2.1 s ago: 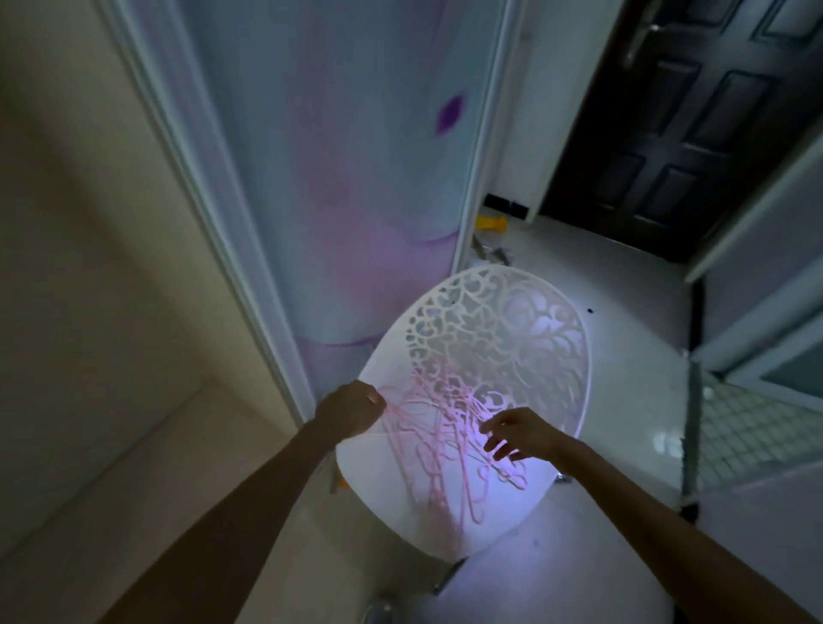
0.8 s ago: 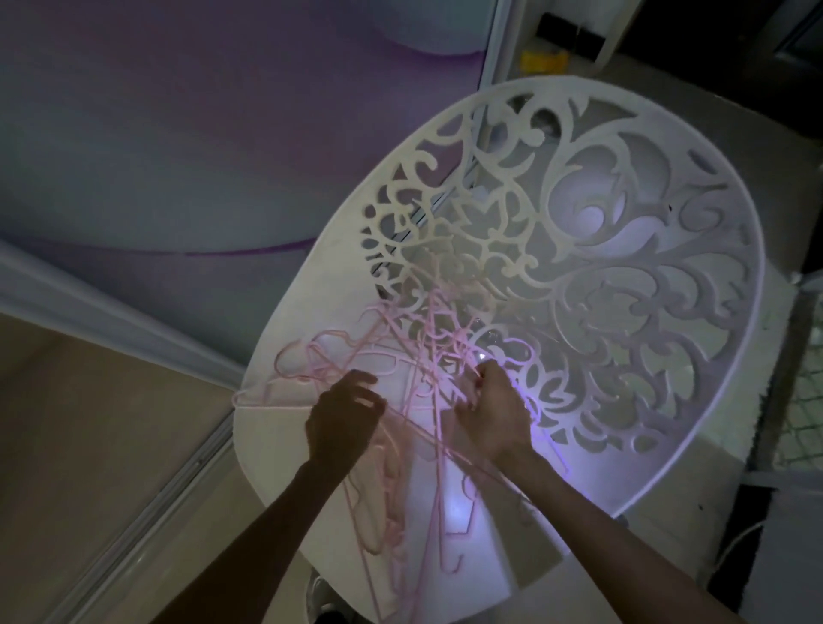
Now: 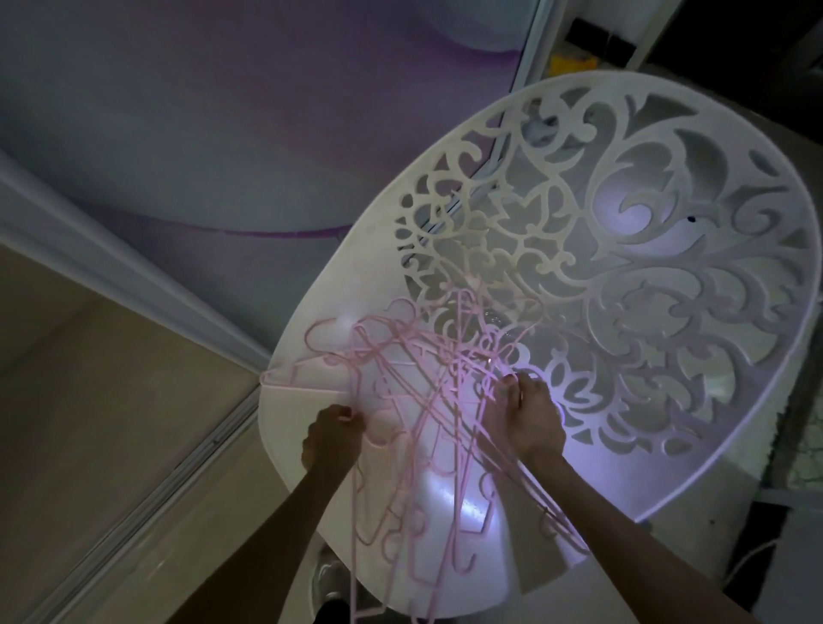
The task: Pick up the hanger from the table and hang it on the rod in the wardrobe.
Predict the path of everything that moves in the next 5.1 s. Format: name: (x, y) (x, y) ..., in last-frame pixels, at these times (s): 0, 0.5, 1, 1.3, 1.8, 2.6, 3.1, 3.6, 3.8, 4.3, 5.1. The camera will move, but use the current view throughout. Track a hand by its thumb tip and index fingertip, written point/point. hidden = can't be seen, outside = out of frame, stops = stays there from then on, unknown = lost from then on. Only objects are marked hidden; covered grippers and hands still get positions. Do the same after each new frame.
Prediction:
thin pink wire hanger: (491, 431) (503, 388) (539, 407) (524, 408) (576, 407) (527, 341) (537, 389) (522, 376) (527, 358) (567, 354) (523, 466)
thin pink wire hanger: (392, 392) (398, 341) (337, 340) (175, 345) (83, 333) (402, 504) (437, 455) (382, 451) (337, 502) (402, 571) (372, 573)
pink plastic hanger: (364, 476) (376, 412) (252, 428) outside outside (412, 471) (434, 452) (386, 476) (325, 601) outside outside
left hand: (362, 414)/(350, 414) (374, 349)/(376, 352) (309, 310)/(325, 307) (96, 259)/(133, 267) (75, 267)/(135, 279) (464, 442)/(464, 447) (471, 425)/(497, 418) (430, 396)/(428, 394) (433, 450)/(407, 463) (500, 532)/(483, 550) (483, 493)/(458, 529)
right hand: (515, 378)/(510, 385) (527, 354)/(506, 361) (559, 333)/(536, 359) (532, 312)/(506, 324) (614, 315)/(584, 324) (547, 279)/(513, 290) (567, 352)/(533, 358) (562, 345)/(525, 352) (570, 323)/(525, 322) (625, 344)/(583, 340) (571, 432)/(539, 455)

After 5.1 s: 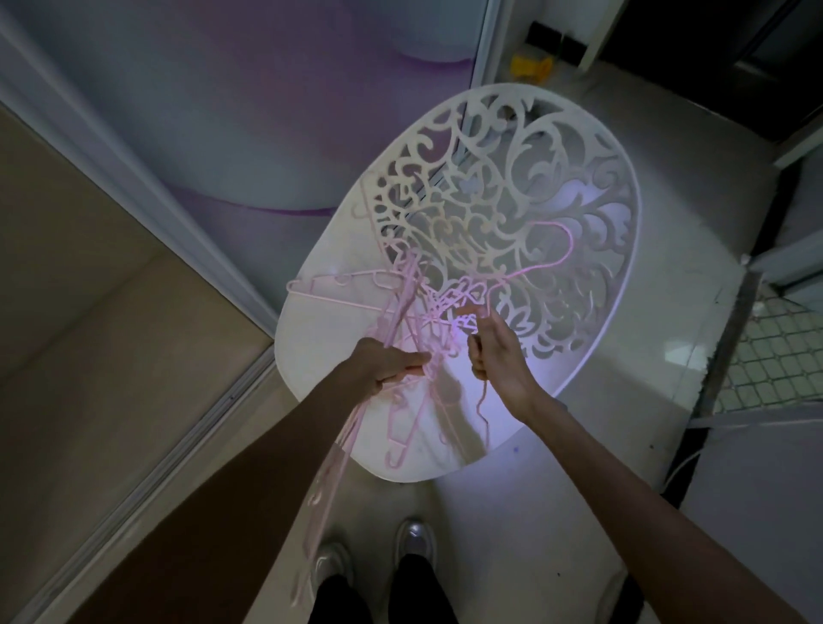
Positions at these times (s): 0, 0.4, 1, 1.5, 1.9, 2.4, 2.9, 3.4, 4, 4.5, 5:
thin pink wire hanger: (453, 332) (477, 389) (451, 390) (110, 394) outside hidden hidden hidden hidden hidden hidden
thin pink wire hanger: (364, 409) (373, 392) (205, 420) hidden hidden hidden hidden hidden hidden hidden hidden
pink plastic hanger: (356, 418) (362, 439) (218, 465) hidden hidden hidden hidden hidden hidden hidden hidden
left hand: (431, 355)/(414, 372) (401, 353)/(401, 367) (219, 346)/(227, 356) unknown
right hand: (481, 310)/(460, 322) (495, 357)/(470, 373) (407, 328)/(376, 344) outside unknown

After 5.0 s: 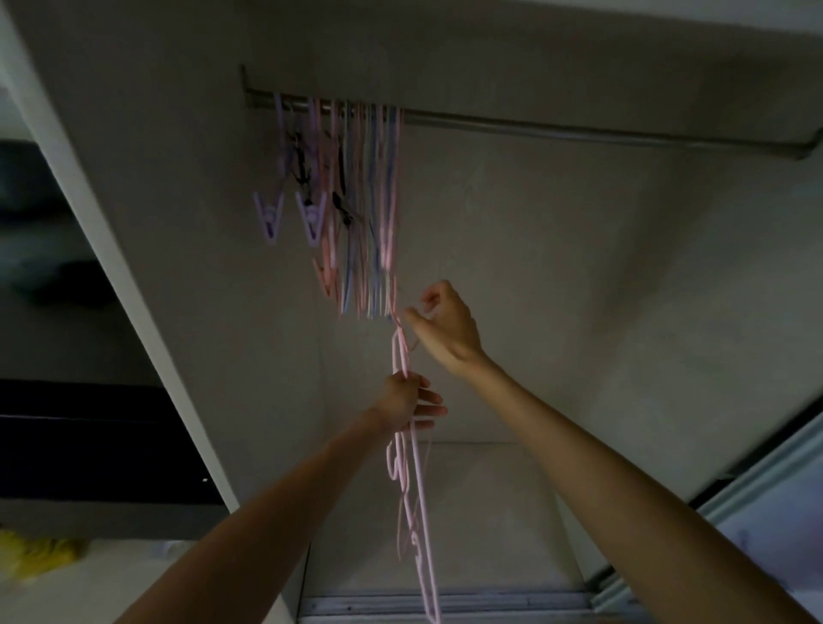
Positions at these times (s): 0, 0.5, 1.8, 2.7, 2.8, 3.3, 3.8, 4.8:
thin pink wire hanger: (411, 437) (389, 426) (403, 439) (512, 398) (528, 397) (618, 355) (596, 295) (450, 221)
pink plastic hanger: (409, 470) (386, 466) (390, 474) (493, 430) (493, 429) (541, 382) (479, 378) (420, 370)
left hand: (413, 380)/(426, 387) (394, 379)/(406, 390) (420, 374)/(431, 396) (536, 336)/(540, 364) (524, 332)/(537, 352) (550, 346)/(562, 360) (480, 322)/(493, 331) (432, 346)/(439, 352)
right hand: (405, 308)/(421, 300) (379, 293)/(381, 300) (429, 329)/(409, 347) (524, 313)/(527, 324) (551, 316)/(551, 322) (633, 329)/(648, 324) (571, 223)/(568, 234) (461, 165)/(461, 105)

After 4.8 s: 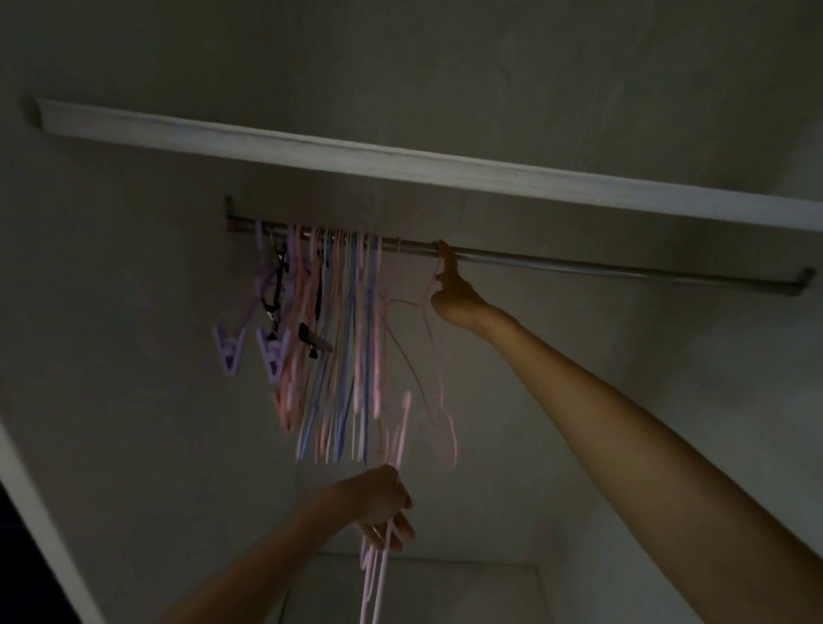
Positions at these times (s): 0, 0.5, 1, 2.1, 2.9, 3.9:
thin pink wire hanger: (424, 354) (383, 347) (386, 360) stops
pink plastic hanger: (383, 528) (380, 564) outside (492, 481) (439, 373) (424, 346)
left hand: (401, 494)/(407, 507) (388, 516)/(395, 531) outside (504, 376)/(510, 407) (425, 293)/(436, 307) (437, 269)/(425, 283)
right hand: (439, 294)/(441, 237) (385, 297)/(392, 241) (461, 526)/(459, 588) (565, 390)/(544, 379) (425, 329)/(432, 343) (430, 292)/(426, 307)

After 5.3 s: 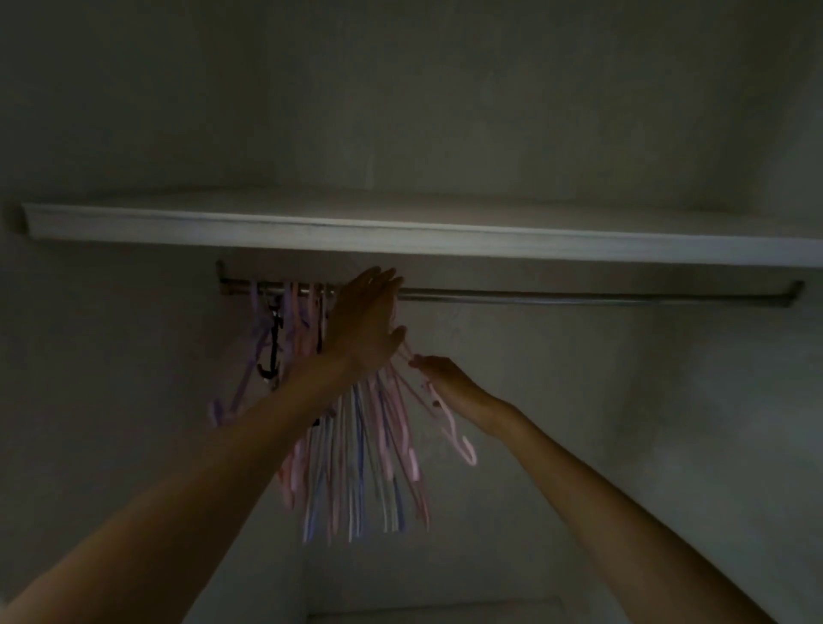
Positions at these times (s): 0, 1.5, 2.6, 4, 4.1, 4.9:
pink plastic hanger: (422, 392) hidden hidden hidden hidden (391, 382)
left hand: (404, 322)/(398, 273) outside outside outside outside unknown
right hand: (413, 354)/(410, 367) outside outside outside outside outside

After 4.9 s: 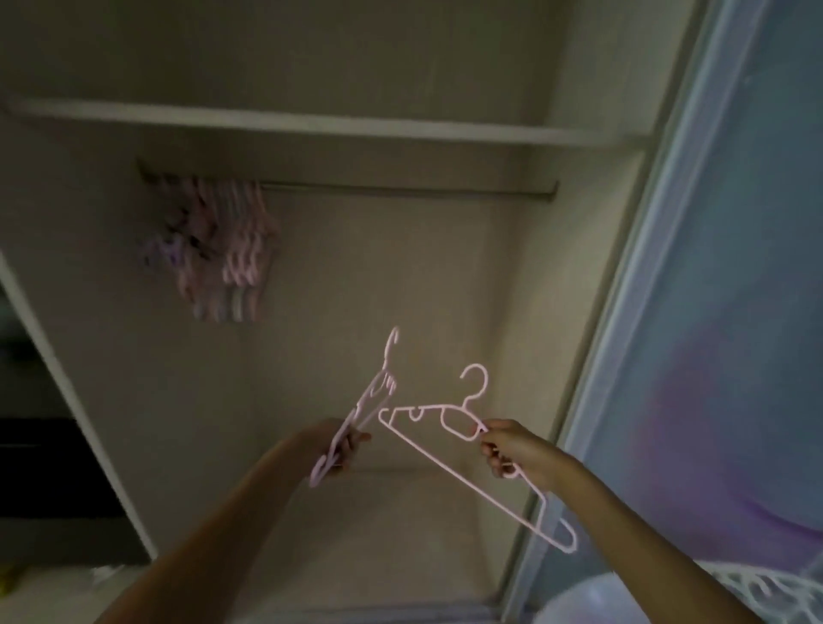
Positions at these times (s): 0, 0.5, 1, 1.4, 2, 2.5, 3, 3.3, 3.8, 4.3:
pink plastic hanger: (422, 398) (302, 250) (292, 228) (289, 246) (291, 235) (257, 246) stops
pink plastic hanger: (473, 457) (372, 279) (345, 252) (342, 256) (331, 249) (333, 245) (304, 246) (287, 249) (282, 234) (266, 249)
right hand: (483, 442)/(475, 438) (369, 256)/(358, 259) (338, 230)/(334, 232) (338, 237)/(333, 240) (330, 232)/(325, 236) (328, 227)/(324, 234) (298, 225)/(298, 234) (297, 203)/(313, 197) (285, 201)/(292, 188) (278, 200)/(277, 180)

